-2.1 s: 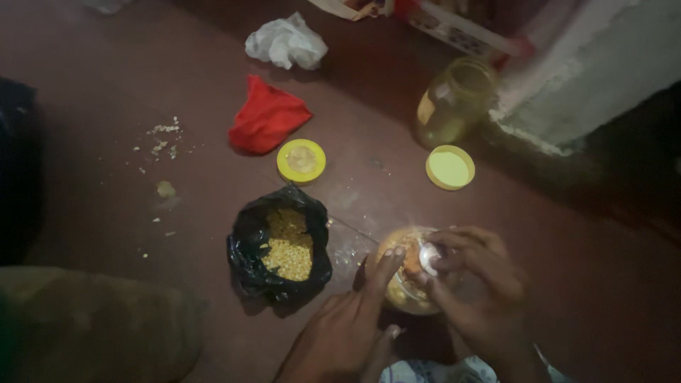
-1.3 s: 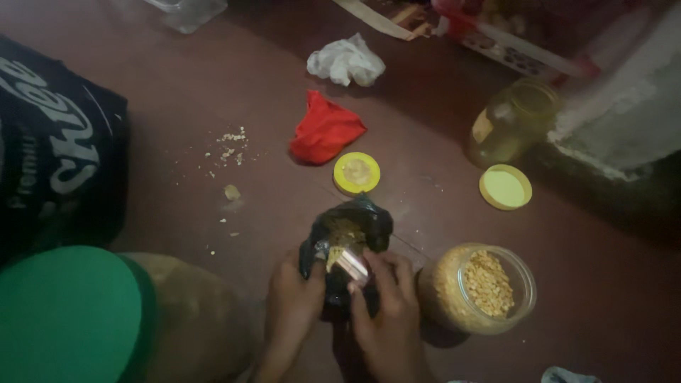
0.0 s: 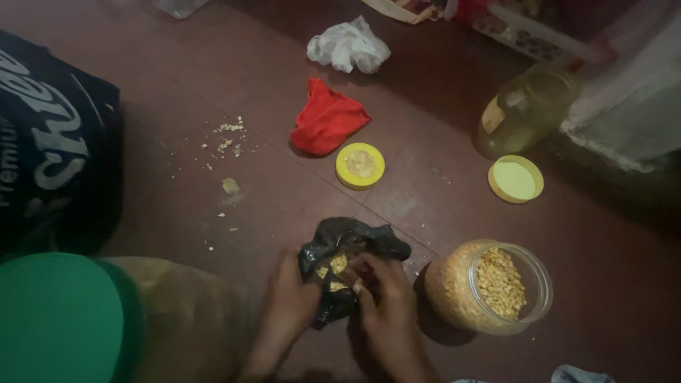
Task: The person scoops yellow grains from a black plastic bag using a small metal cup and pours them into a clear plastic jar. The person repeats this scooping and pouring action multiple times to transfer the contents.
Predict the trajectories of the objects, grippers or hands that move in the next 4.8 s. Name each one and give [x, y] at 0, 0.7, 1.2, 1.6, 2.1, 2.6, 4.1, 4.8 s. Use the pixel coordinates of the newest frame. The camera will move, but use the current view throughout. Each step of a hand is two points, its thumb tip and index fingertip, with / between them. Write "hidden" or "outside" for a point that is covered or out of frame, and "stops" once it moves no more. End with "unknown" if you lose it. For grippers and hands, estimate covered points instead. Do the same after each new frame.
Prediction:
small metal cup: [349, 272] [455, 261] [558, 284] [572, 297] [584, 300] [603, 302] [443, 284] [372, 302]
black plastic bag: [349, 264] [356, 263] [355, 275] [355, 275] [355, 275] [355, 275] [370, 275] [352, 279]
left hand: [314, 279]/[311, 249] [378, 281]/[376, 237] [456, 356]/[482, 292] [455, 352]/[481, 291] [462, 356]/[480, 285] [456, 368]/[480, 290] [349, 264]/[346, 221] [327, 249]/[328, 232]
right hand: [360, 285]/[360, 258] [464, 302]/[483, 253] [587, 326]/[583, 274] [586, 330]/[585, 283] [599, 332]/[598, 292] [618, 334]/[632, 280] [448, 306]/[462, 272] [365, 319]/[383, 285]

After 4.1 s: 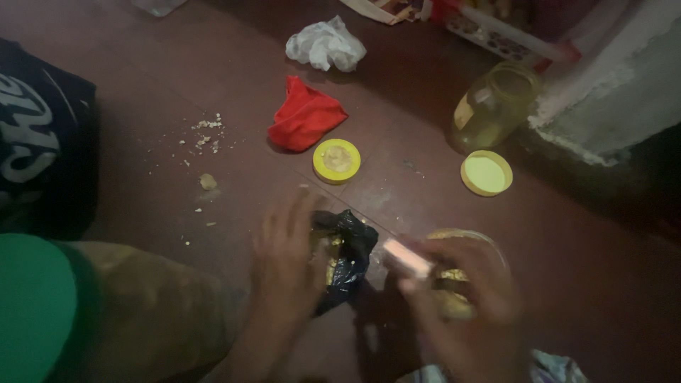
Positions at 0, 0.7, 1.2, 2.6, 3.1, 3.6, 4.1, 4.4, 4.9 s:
small metal cup: [408, 261] [346, 284] [359, 269] [354, 295] [342, 282] [330, 287] [336, 276] [431, 251] [528, 263]
black plastic bag: [340, 255] [325, 260] [326, 255] [336, 274] [342, 274] [334, 277] [330, 268] [339, 275] [351, 273]
left hand: [321, 245]/[317, 203] [301, 232]/[301, 216] [288, 228]/[290, 208] [299, 258]/[306, 222] [310, 258]/[313, 228] [310, 263]/[328, 243] [296, 237]/[301, 217] [319, 247]/[315, 217] [337, 246]/[349, 230]
right hand: [413, 282]/[424, 248] [339, 300]/[357, 267] [370, 289]/[368, 257] [357, 323]/[365, 291] [363, 317]/[364, 282] [340, 298]/[352, 279] [340, 311]/[350, 268] [441, 304]/[455, 243] [556, 302]/[560, 260]

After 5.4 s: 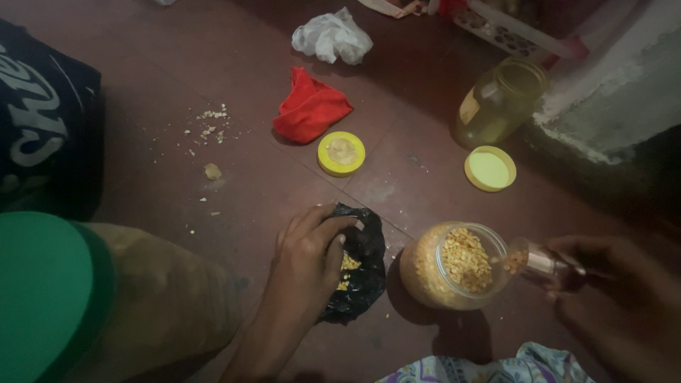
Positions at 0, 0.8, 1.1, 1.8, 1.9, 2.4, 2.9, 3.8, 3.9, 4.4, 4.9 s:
small metal cup: [541, 264] [558, 264] [564, 260] [376, 300] [365, 303] [364, 314] [371, 305] stops
black plastic bag: [353, 264] [354, 263] [352, 262] [339, 267] [338, 262] [326, 262] [314, 249] [537, 228] [534, 231] [548, 237] [538, 242]
left hand: [340, 238]/[349, 221] [334, 239]/[348, 221] [329, 242]/[347, 221] [320, 309]/[323, 229] [318, 307]/[319, 221] [312, 268]/[310, 199] [312, 272]/[326, 182] [508, 232]/[500, 191] [491, 247]/[471, 198] [499, 271]/[507, 229] [522, 226]/[510, 195]
right hand: [550, 296]/[558, 253] [569, 293]/[572, 241] [561, 288]/[559, 236] [374, 327]/[372, 274] [371, 334]/[369, 279] [356, 332]/[374, 271] [376, 302]/[375, 259] [585, 218]/[569, 202] [579, 225]/[569, 209] [576, 227]/[562, 213] [545, 234]/[540, 209]

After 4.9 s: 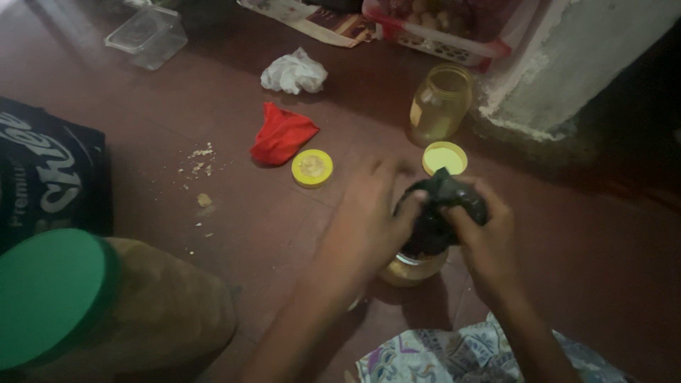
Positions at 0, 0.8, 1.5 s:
black plastic bag: [438, 213] [421, 224] [414, 221]
left hand: [415, 200]/[406, 179] [398, 210]/[398, 197] [394, 225]/[392, 205]

